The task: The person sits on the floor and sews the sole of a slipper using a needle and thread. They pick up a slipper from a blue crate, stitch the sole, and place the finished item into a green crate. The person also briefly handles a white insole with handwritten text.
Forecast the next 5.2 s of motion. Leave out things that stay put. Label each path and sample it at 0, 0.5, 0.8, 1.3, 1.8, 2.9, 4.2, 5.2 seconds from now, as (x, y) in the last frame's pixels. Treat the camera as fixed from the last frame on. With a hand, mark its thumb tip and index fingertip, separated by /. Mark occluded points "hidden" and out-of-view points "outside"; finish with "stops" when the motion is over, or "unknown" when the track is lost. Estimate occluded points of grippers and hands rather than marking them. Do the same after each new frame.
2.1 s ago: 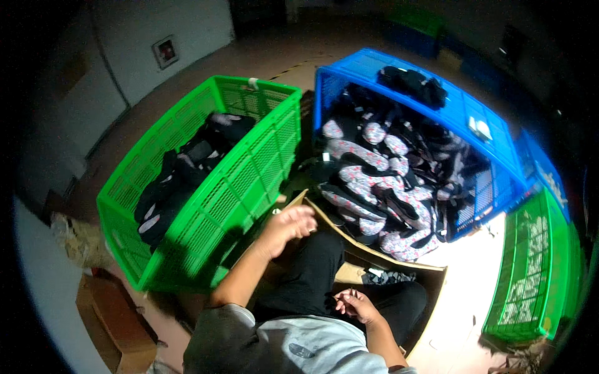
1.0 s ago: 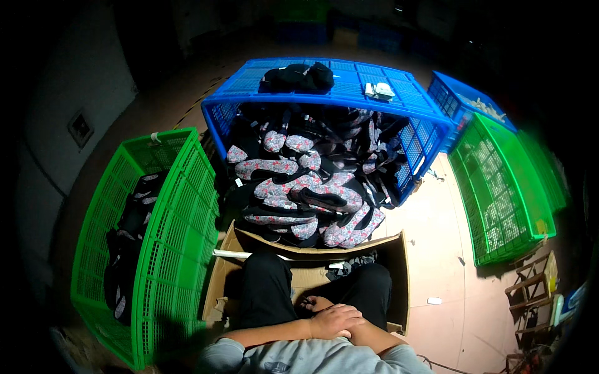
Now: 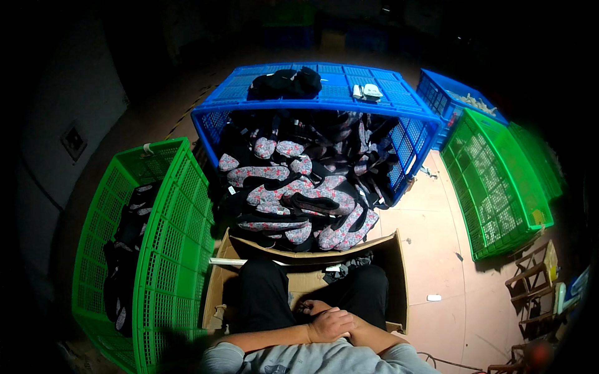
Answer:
white insole with handwriting: (372, 91) (372, 91) (372, 91) (372, 91) (372, 91) (372, 91) (377, 114) (305, 211)
small dark thread snips: hidden hidden hidden hidden hidden hidden (355, 207) (330, 214)
left hand: (347, 335)/(356, 325) (349, 336)/(357, 327) (350, 335)/(358, 325) (351, 335)/(361, 321) (348, 336)/(362, 319) (361, 188)/(372, 175) (374, 118)/(374, 113) (287, 201)/(274, 185)
right hand: (301, 312)/(302, 306) (304, 312)/(305, 307) (303, 311)/(302, 305) (306, 313)/(306, 308) (305, 311)/(306, 307) (311, 217)/(306, 216) (349, 203)/(346, 199) (316, 218)/(315, 216)

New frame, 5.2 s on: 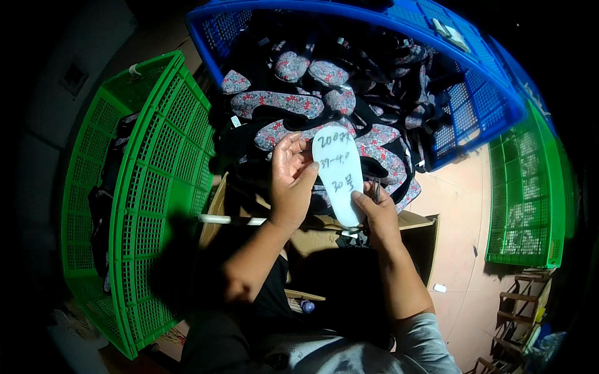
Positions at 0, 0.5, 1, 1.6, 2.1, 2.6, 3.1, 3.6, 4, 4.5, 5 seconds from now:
white insole with handwriting: (339, 174) (337, 171) (345, 174) (340, 178) (339, 177) (346, 173) (346, 172) (349, 172) (361, 184) (359, 192) (357, 194)
left hand: (318, 164)/(300, 132) (316, 163)/(299, 131) (325, 164)/(309, 132) (323, 163)/(312, 132) (330, 176)/(317, 131) (340, 191)/(325, 128) (335, 190)/(327, 126) (337, 187)/(327, 126) (343, 194)/(344, 140) (351, 185)/(347, 146) (349, 185)/(345, 148)
right hand: (356, 193)/(354, 188) (351, 190)/(351, 183) (360, 193)/(359, 189) (354, 197)/(351, 191) (355, 197)/(352, 189) (360, 193)/(358, 186) (360, 194)/(358, 185) (357, 195)/(354, 188) (367, 189)/(366, 180) (366, 191)/(362, 183) (365, 191)/(361, 183)

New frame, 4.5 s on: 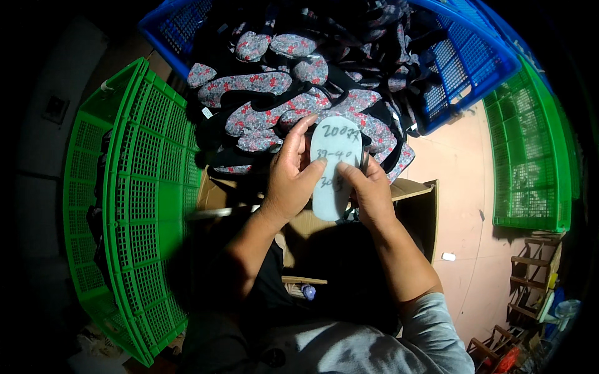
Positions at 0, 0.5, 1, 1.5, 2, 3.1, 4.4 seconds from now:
white insole with handwriting: (335, 166) (333, 168) (334, 169) (334, 168) (346, 161) (350, 176) (336, 192)
small dark thread snips: (365, 162) (363, 162) (363, 162) (364, 161) (377, 156) (387, 153) (365, 162)
left hand: (323, 160)/(313, 117) (321, 159)/(311, 119) (321, 160)/(311, 118) (321, 159)/(311, 119) (332, 179)/(321, 129) (336, 196)/(335, 149) (326, 168)/(330, 158)
right hand: (342, 164)/(338, 155) (342, 164)/(336, 156) (342, 164)/(336, 156) (341, 163)/(336, 156) (356, 154)/(351, 146) (365, 148)/(364, 144) (339, 165)/(339, 156)

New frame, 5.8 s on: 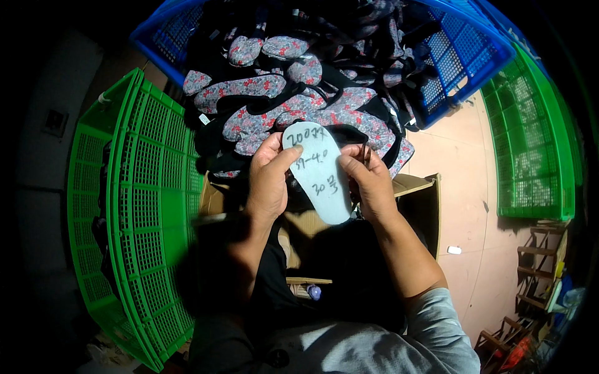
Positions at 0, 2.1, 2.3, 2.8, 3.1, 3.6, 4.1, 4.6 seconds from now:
white insole with handwriting: (318, 172) (325, 159) (322, 157) (323, 157) (322, 157) (322, 158) (322, 165) (314, 174)
right hand: (344, 157)/(342, 157) (353, 152)/(352, 150) (352, 152)/(351, 150) (351, 153)/(350, 150) (350, 153)/(351, 151) (350, 154)/(352, 152) (344, 159)/(344, 153) (336, 166)/(337, 161)

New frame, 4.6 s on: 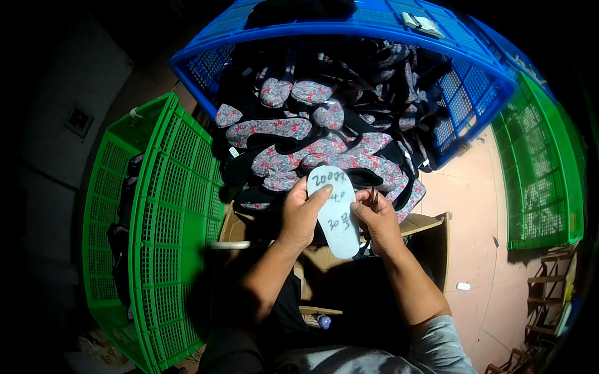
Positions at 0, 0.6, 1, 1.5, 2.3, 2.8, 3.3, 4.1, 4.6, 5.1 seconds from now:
white insole with handwriting: (334, 211) (333, 212) (338, 228) (336, 223) outside (420, 22) (425, 21) stops
small dark thread snips: (373, 198) (373, 198) hidden hidden (386, 201) (385, 199) (383, 200) (381, 199) (379, 199) (402, 197)
left hand: (328, 186)/(329, 178) (327, 187)/(329, 179) (317, 188)/(319, 188) (309, 198)/(311, 195) (424, 2)/outside (416, 24)/(414, 21) (417, 24)/(413, 23) (427, 29)/(424, 27) (427, 33)/(432, 25) (400, 134)/(416, 111)
right hand: (353, 205)/(354, 201) (352, 205)/(354, 201) (347, 216)/(344, 211) (367, 216)/(362, 211) (371, 202)/(365, 197) (371, 202)/(366, 197) (368, 200)/(362, 197) (366, 202)/(360, 198) (364, 201)/(358, 198) (385, 195)/(380, 188)

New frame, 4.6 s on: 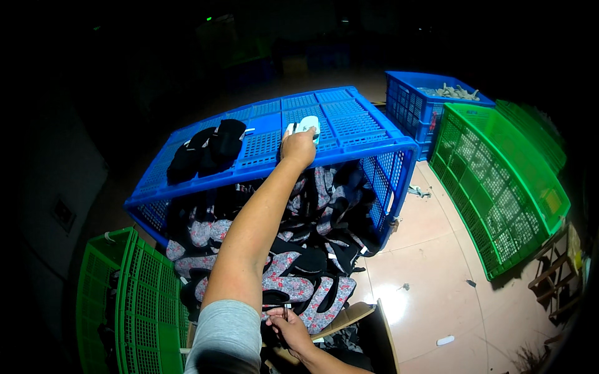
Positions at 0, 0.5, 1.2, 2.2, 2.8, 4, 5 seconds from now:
small dark thread snips: (286, 312) (300, 309) (280, 330) (277, 335) (292, 341) (315, 330) (301, 330)
floral and black fabric slipper: hidden hidden (244, 312) (201, 339) (238, 301) (251, 286) (251, 286)
left hand: (307, 142)/(313, 128) (287, 259)/(293, 237) (231, 321)/(222, 303) (188, 356)/(178, 347) (202, 318)/(203, 302) (268, 358)/(266, 348) (271, 338)/(271, 331)
right hand: (271, 316)/(267, 314) (282, 311)/(277, 306) (265, 333)/(261, 325) (266, 343)/(265, 335) (277, 344)/(275, 336) (297, 333)/(297, 325) (287, 334)/(286, 329)

